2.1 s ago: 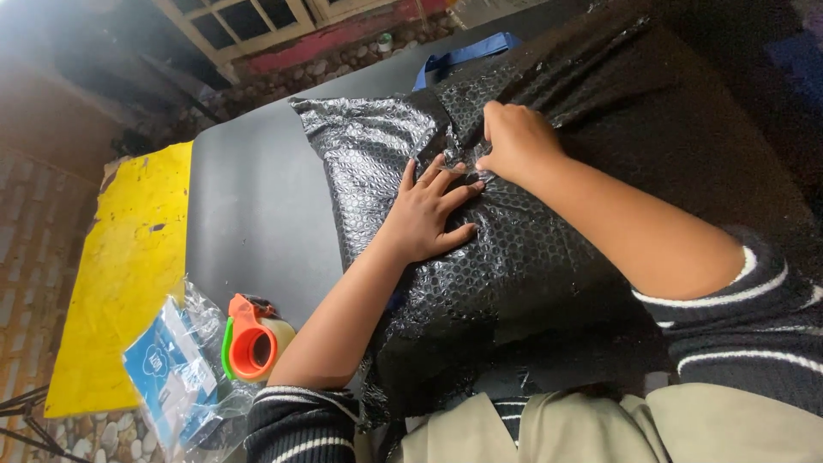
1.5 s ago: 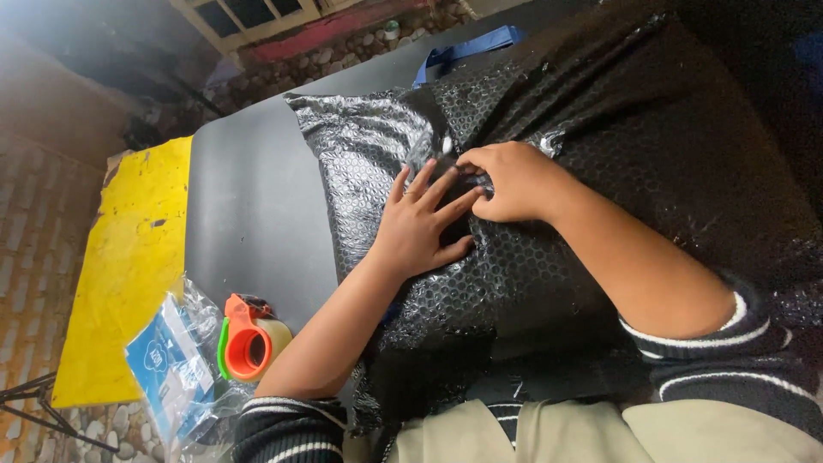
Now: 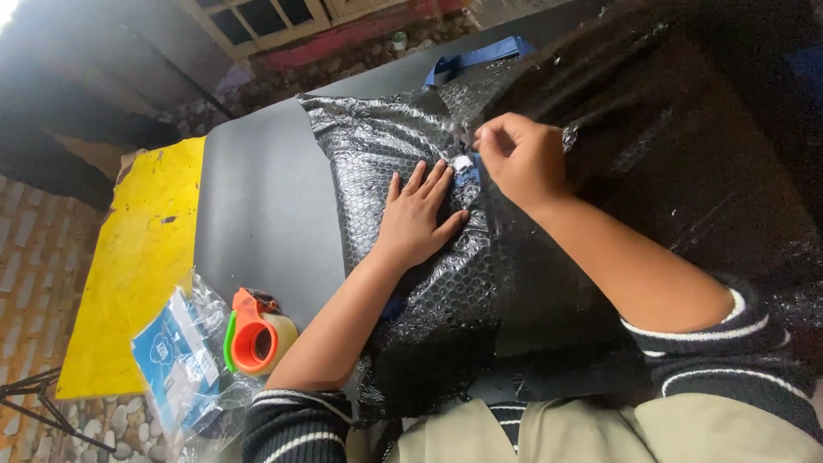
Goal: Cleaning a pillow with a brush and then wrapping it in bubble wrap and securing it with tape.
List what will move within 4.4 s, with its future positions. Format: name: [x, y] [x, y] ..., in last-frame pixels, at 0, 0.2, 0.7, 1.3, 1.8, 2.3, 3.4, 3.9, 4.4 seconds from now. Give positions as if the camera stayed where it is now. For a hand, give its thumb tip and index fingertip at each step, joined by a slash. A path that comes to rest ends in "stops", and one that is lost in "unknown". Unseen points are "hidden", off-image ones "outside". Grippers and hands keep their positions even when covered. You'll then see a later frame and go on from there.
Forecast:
pillow in black bubble wrap: [534, 225] [526, 220] [530, 221] [532, 220] [533, 212] [547, 209] [545, 207] [556, 226] [548, 224]
left hand: [465, 216]/[451, 169] [465, 216]/[450, 169] [465, 216]/[443, 161] [459, 220]/[436, 156] [396, 124]/[393, 115] [459, 74]/[432, 77] [473, 168]/[463, 125] [473, 215]/[457, 157] [466, 327]/[428, 289]
right hand: [485, 132]/[478, 136] [466, 156]/[464, 163] [457, 183]/[467, 193] [433, 244]/[436, 191] [449, 272]/[449, 208] [457, 287]/[444, 208] [460, 252]/[452, 177] [562, 213]/[582, 147] [576, 328]/[570, 312]

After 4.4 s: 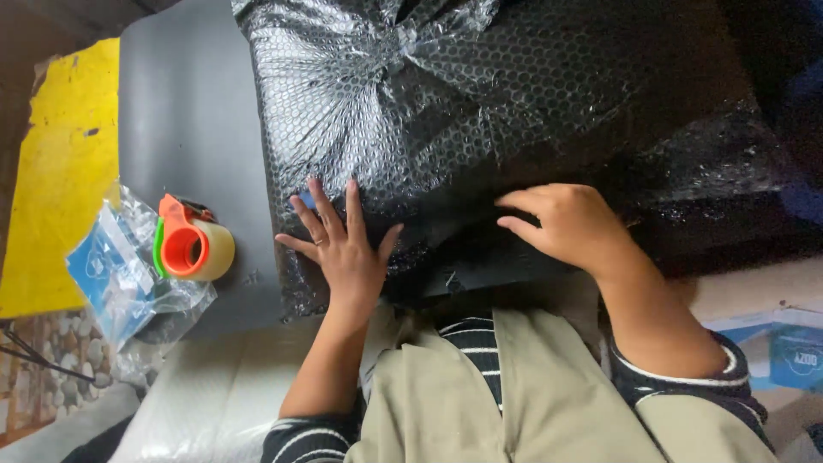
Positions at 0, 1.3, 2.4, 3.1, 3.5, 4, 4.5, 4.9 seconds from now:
pillow in black bubble wrap: [482, 109] [491, 90] stops
orange and green tape dispenser: [190, 243] [188, 260] [447, 260] [438, 254] [437, 254] [441, 247] [434, 246] [450, 259]
left hand: [399, 227]/[352, 183] [222, 251]/[155, 248] [456, 306]/[417, 232] [449, 305]/[413, 236] [449, 307]/[414, 239] [448, 299]/[440, 273] [441, 295]/[437, 279] [455, 310]/[431, 296]
right hand: [503, 219]/[500, 205] [481, 223]/[488, 225] [473, 245]/[492, 186] [460, 228]/[476, 189] [458, 226]/[472, 202] [464, 218]/[473, 227] [453, 244]/[474, 251] [491, 269]/[502, 273]

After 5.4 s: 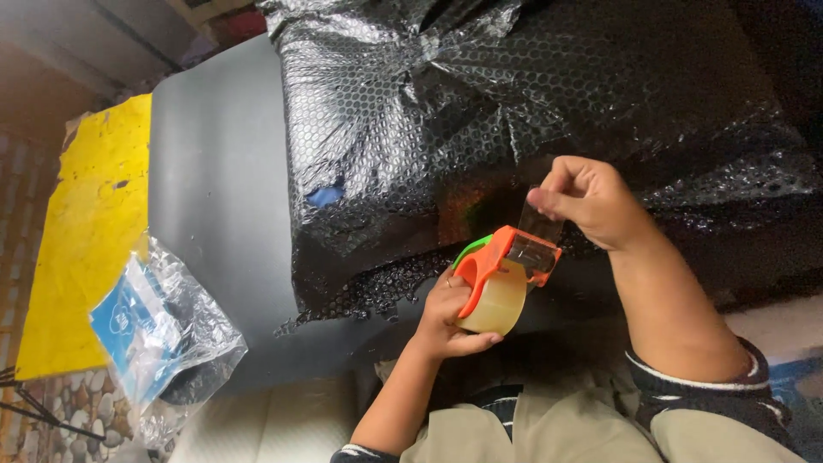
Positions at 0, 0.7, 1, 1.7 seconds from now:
orange and green tape dispenser: [499, 280] [513, 287] [475, 304] [216, 426]
strip of clear tape: [540, 219] [561, 247] [562, 225] [330, 377]
left hand: [498, 336]/[482, 317] [519, 337]/[489, 322] [469, 357]/[449, 345] [246, 450]/[230, 447]
right hand: [530, 196]/[548, 200] [545, 222]/[566, 230] [563, 222]/[572, 222] [332, 369]/[334, 362]

